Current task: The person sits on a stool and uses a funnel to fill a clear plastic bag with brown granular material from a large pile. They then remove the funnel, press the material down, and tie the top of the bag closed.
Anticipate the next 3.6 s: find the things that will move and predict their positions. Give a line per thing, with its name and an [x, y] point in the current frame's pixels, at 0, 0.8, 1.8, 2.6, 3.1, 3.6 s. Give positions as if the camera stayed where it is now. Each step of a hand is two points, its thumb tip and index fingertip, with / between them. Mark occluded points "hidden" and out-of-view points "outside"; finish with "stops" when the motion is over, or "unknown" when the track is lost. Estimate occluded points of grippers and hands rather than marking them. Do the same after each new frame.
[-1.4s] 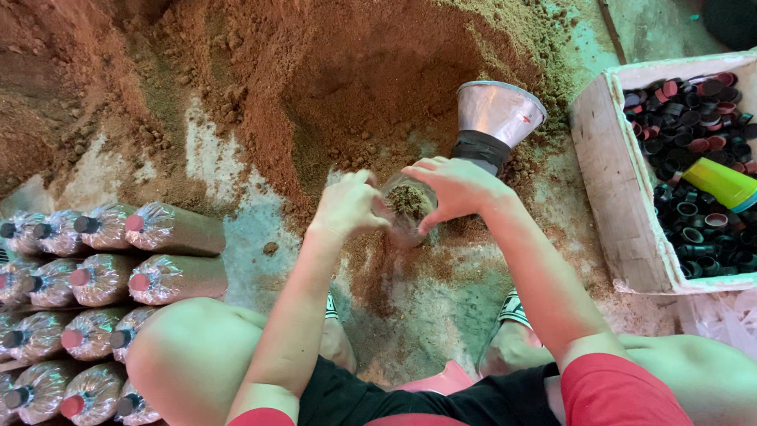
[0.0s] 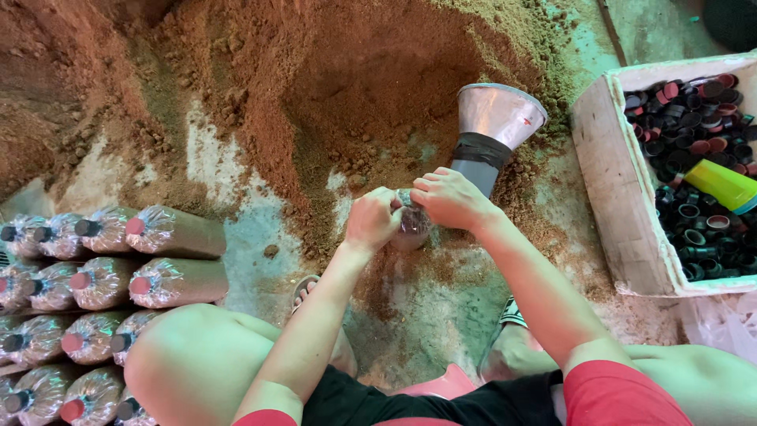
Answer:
right hand: [427, 204]/[423, 200] [427, 229]/[426, 209] [418, 209]/[411, 202] [405, 193]/[413, 197] [397, 212]/[411, 204] [407, 196]/[409, 200]

